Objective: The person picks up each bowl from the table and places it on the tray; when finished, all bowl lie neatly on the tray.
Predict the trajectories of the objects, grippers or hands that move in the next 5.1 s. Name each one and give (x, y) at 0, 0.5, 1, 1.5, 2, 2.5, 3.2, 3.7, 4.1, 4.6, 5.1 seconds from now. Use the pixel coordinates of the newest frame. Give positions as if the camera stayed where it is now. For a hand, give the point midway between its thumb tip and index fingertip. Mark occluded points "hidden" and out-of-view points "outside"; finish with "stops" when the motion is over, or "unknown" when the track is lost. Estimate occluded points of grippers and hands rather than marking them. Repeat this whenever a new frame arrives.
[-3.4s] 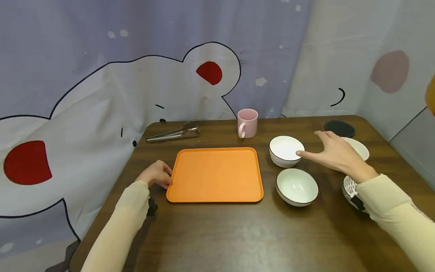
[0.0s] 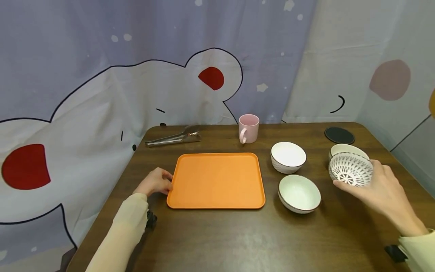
white bowl with black leaf pattern: (351, 171) (339, 165) (329, 161) (313, 156) (301, 152) (293, 150) (280, 149) (267, 145) (258, 141) (246, 139) (233, 141)
right hand: (349, 172) (338, 164) (325, 160) (311, 157) (299, 153) (292, 152) (279, 150) (267, 147) (257, 145) (245, 143) (232, 141)

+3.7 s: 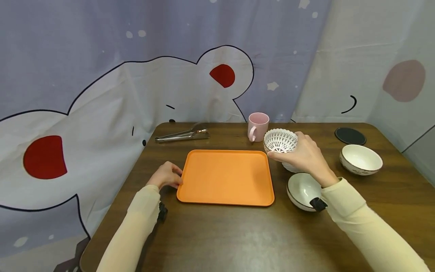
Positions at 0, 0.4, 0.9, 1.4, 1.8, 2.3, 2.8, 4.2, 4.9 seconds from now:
white bowl with black leaf pattern: (280, 143) (270, 139) (257, 137) (244, 138) (234, 141) (223, 145) (213, 150) (204, 157) (205, 156)
right hand: (279, 145) (269, 143) (256, 141) (243, 139) (236, 140) (224, 146) (215, 149) (205, 142) (221, 145)

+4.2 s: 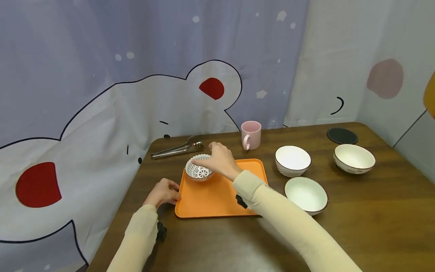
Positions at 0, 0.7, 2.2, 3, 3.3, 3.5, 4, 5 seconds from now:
right hand: (200, 154) (215, 156) (259, 147) (285, 139) (299, 142) (310, 143) (332, 148) (352, 159)

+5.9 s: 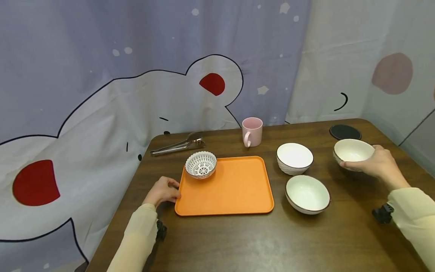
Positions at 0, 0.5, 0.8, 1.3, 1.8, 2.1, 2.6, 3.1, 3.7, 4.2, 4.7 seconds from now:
cream bowl with dark rim: (354, 154) (343, 153) (336, 150) (327, 150) (320, 150) (310, 150) (291, 148) (274, 147) (259, 150) (248, 151) (243, 156)
right hand: (353, 155) (342, 154) (334, 152) (325, 150) (317, 150) (308, 150) (289, 148) (272, 148) (258, 150) (249, 153) (244, 158)

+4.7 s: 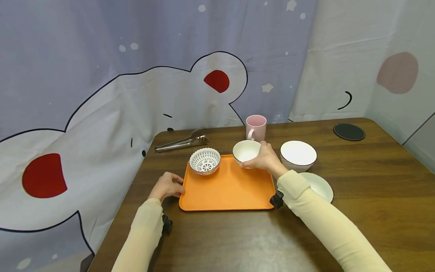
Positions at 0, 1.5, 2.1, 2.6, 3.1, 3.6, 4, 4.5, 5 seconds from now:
right hand: (247, 155) (251, 154) (261, 160) (269, 165) (280, 171) (294, 178) (307, 181) (309, 189) (307, 189)

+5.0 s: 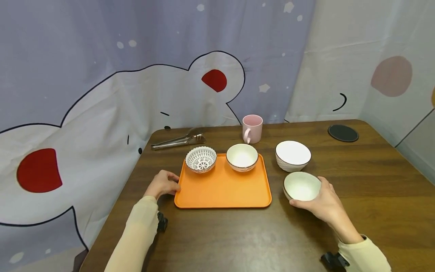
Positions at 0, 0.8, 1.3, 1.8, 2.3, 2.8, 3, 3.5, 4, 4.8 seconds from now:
pale green bowl with dark rim: (303, 190) (294, 188) (288, 188) (280, 188) (273, 185) (260, 186) (255, 185) (243, 185) (232, 184) (214, 186)

